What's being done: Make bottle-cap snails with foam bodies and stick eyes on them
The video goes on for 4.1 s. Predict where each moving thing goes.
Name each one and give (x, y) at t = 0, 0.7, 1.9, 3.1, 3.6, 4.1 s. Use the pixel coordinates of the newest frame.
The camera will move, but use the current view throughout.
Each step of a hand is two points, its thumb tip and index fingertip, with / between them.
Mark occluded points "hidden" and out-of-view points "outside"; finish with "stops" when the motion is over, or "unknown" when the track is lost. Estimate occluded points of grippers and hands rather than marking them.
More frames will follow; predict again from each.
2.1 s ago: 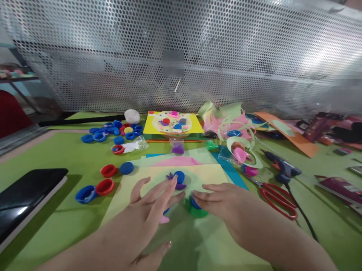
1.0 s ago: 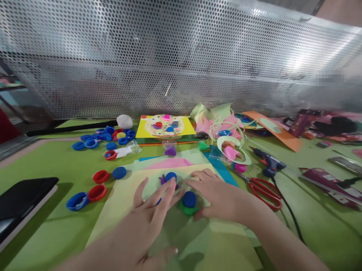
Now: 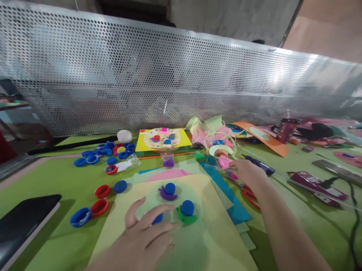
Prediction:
blue foam snail with magenta cap: (232, 175) (185, 187) (165, 209) (159, 197) (159, 200) (157, 197)
dark blue hot glue gun: (261, 166) (261, 166) (261, 166) hidden (265, 164) (250, 148)
left hand: (167, 235)/(169, 244) (161, 225)/(167, 207) (169, 214)/(155, 180) (158, 199)/(148, 185) (157, 206)/(149, 189) (154, 200)/(153, 191)
right hand: (229, 167)/(230, 168) (193, 192)/(182, 179) (174, 207)/(180, 211) unknown

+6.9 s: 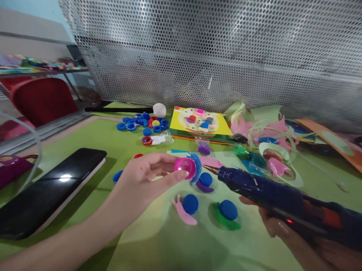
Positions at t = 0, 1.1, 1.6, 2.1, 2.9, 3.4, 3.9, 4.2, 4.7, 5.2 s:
blue foam snail with magenta cap: (188, 168) (193, 178) (189, 169) (190, 169) (194, 175) (194, 176) (200, 188) (207, 203) (221, 232) (232, 227)
dark blue hot glue gun: (294, 205) hidden hidden (293, 204) (360, 164) outside (350, 180) (335, 189) stops
left hand: (185, 173)/(183, 165) (194, 184)/(190, 175) (189, 174)/(186, 165) (188, 172)/(188, 164) (188, 168)/(189, 168) (192, 175)/(186, 168) (194, 184)/(192, 176) (203, 196)/(204, 187) (213, 229)/(211, 206) (194, 174)/(202, 184)

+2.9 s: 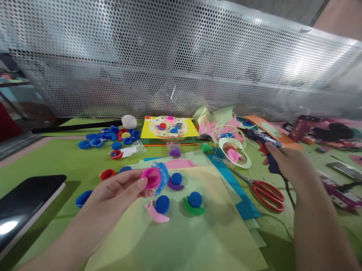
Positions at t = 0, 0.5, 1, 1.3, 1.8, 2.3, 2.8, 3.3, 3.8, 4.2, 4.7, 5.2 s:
blue foam snail with magenta cap: (155, 178) (156, 180) (161, 188) (165, 198) (172, 214) (188, 211) (183, 241) (181, 242) stops
dark blue hot glue gun: (269, 145) (281, 141) (272, 156) (267, 164) stops
left hand: (150, 174)/(152, 173) (152, 178)/(152, 174) (154, 186)/(157, 180) (160, 193)/(164, 187) (164, 216)/(166, 200) (155, 177)/(166, 185) (158, 181)/(165, 188) (160, 189)/(165, 191) (146, 242)/(182, 198) (151, 252)/(186, 207) (153, 243)/(187, 206) (155, 236)/(182, 213)
right hand: (265, 143)/(266, 160) (280, 146)/(284, 157) unknown

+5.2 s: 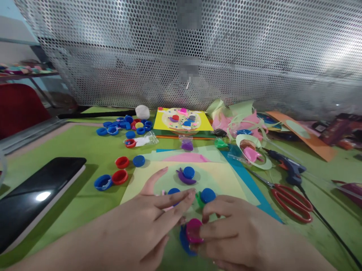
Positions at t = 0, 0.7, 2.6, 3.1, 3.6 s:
blue foam snail with magenta cap: (192, 234) (197, 200) stops
pale yellow paper sheet with green circle and snails: (190, 212) (190, 212) (193, 190) (193, 187) (193, 186)
left hand: (168, 227)/(196, 208) (182, 201)/(198, 171) (176, 222)/(183, 185) (174, 251)/(178, 200) (179, 192)/(184, 168)
right hand: (207, 260)/(193, 254) (211, 193)/(203, 180) (212, 236)/(200, 164) unknown

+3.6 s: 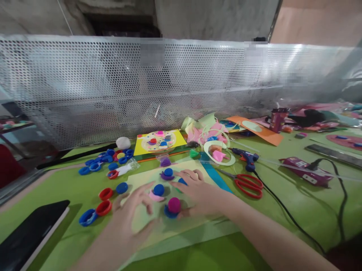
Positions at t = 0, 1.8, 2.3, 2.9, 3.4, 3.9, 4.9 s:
pale yellow paper sheet with green circle and snails: (171, 197) (175, 203) (175, 203) (175, 203) (175, 203) (173, 201) (170, 209)
right hand: (175, 221)/(170, 184) (180, 214)/(174, 202) (177, 218)/(173, 197) (174, 223)/(170, 195) (174, 227)/(170, 195) (177, 201)/(172, 186) (179, 204)/(172, 194)

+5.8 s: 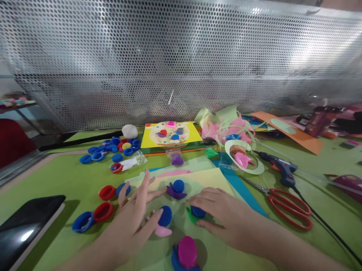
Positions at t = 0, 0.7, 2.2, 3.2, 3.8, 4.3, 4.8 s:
left hand: (159, 206)/(149, 171) (163, 189)/(159, 158) (154, 190)/(147, 158) (147, 186)/(144, 160) (151, 191)/(156, 171) (156, 198)/(164, 174) (146, 199)/(169, 180)
right hand: (197, 223)/(187, 207) (186, 215)/(172, 189) (177, 221)/(169, 187) (186, 198)/(182, 175) (204, 175)/(193, 167) (201, 182)/(185, 170) (201, 173)/(193, 162)

